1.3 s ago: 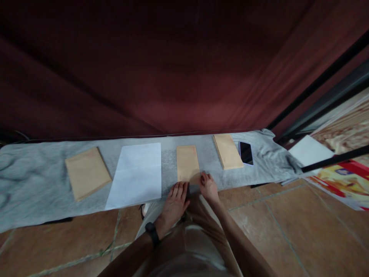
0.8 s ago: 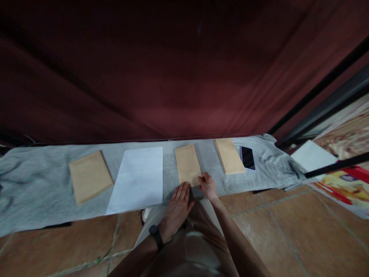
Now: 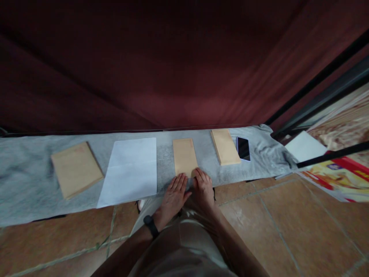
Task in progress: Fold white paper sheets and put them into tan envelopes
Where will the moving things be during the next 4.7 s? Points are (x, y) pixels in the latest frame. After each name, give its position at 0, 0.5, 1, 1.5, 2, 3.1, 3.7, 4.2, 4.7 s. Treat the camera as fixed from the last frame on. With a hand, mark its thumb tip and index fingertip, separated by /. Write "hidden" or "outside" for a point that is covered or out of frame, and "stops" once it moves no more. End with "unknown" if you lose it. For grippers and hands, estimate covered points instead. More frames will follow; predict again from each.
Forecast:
left hand: (189, 192)/(188, 178) (184, 177)/(186, 169) (186, 170)/(190, 170) (186, 189)/(186, 177) (189, 189)/(190, 174) (189, 193)/(188, 177) (191, 157)/(190, 147) (190, 154)/(191, 145) (191, 161)/(195, 152)
right hand: (196, 180)/(193, 171) (196, 167)/(193, 167) (195, 175)/(191, 168) (191, 186)/(187, 175) (193, 186)/(190, 175) (191, 190)/(187, 178) stops

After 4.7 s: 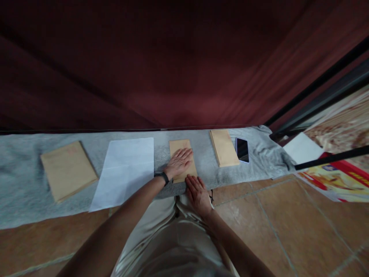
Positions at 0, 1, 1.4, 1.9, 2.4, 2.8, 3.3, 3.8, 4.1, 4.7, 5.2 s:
left hand: (189, 162)/(194, 153) (192, 174)/(195, 164) (192, 182)/(195, 171) (192, 196)/(192, 176) (190, 196)/(191, 177) (188, 195)/(188, 181) stops
right hand: (189, 190)/(185, 179) (190, 192)/(185, 182) (191, 193)/(187, 183) (192, 195)/(188, 182) (193, 193)/(189, 181) (187, 181)/(184, 171) (183, 169)/(178, 162) (175, 154)/(171, 148) (175, 153)/(172, 145) (181, 154)/(184, 144) (187, 165)/(188, 155)

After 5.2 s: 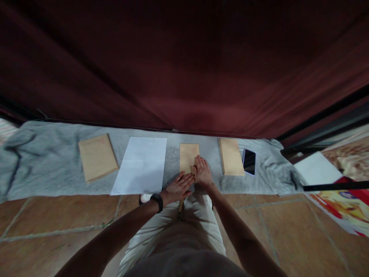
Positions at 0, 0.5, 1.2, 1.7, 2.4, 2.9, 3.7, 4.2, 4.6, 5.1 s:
left hand: (192, 193)/(195, 181) (191, 195)/(194, 181) (184, 192)/(191, 181) (184, 195)/(190, 183) (179, 190)/(190, 183) (182, 193)/(190, 183) (188, 174)/(188, 163) (194, 167)/(193, 156) (196, 162)/(196, 153) (196, 164)/(197, 154)
right hand: (194, 167)/(196, 159) (196, 179)/(195, 169) (199, 183)/(195, 173) (196, 189)/(192, 179) (197, 179)/(201, 172) (199, 179)/(200, 179) stops

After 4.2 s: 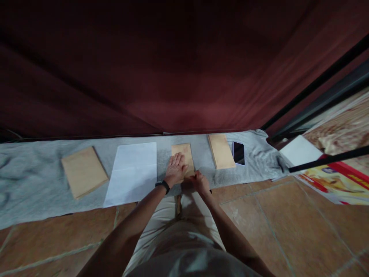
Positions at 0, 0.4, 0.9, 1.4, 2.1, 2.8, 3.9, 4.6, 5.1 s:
tan envelope: (183, 161) (183, 162) (183, 163) (182, 162) (183, 162) (182, 161) (182, 164) (191, 154) (213, 153)
left hand: (186, 166)/(184, 156) (188, 162)/(187, 152) (188, 163)/(188, 153) (187, 171)/(187, 160) (181, 179)/(178, 169) (176, 176)/(170, 168) (181, 181)/(180, 181) (194, 174)/(191, 173) (207, 173)/(203, 171)
right hand: (192, 177)/(194, 176) (194, 177)/(195, 176) (194, 178)/(195, 176) (194, 178)/(196, 176) (195, 179)/(196, 178) (190, 175)/(191, 176) (192, 177)/(192, 177) (204, 172)/(200, 173) (222, 169)/(220, 173)

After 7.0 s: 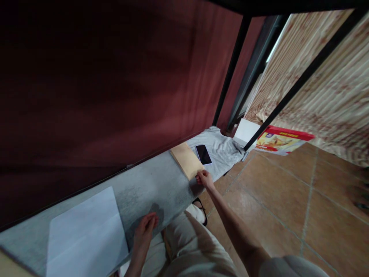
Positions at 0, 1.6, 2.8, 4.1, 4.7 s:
white paper sheet: (85, 235) (85, 235) (85, 235) (74, 255) (108, 227)
left hand: (157, 216)/(155, 216) (183, 172)/(181, 165) outside/(104, 260) outside/(105, 265) outside/(72, 274)
right hand: (198, 171)/(197, 174) (187, 156)/(185, 150) (167, 207)/(162, 198) (114, 229)/(118, 227) (136, 209)/(141, 208)

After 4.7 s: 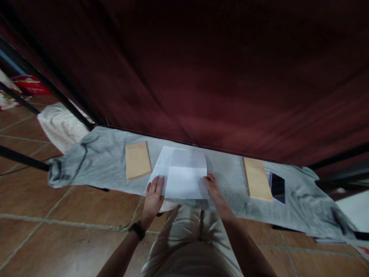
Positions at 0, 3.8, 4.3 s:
white paper sheet: (187, 172) (212, 177) (211, 177)
small stack of tan envelopes: (138, 160) (165, 167) (163, 165)
left hand: (159, 195)/(163, 179) (158, 174)/(154, 174) (153, 171)/(149, 171)
right hand: (203, 177)/(204, 179) (228, 188)/(225, 186) (228, 186)/(225, 187)

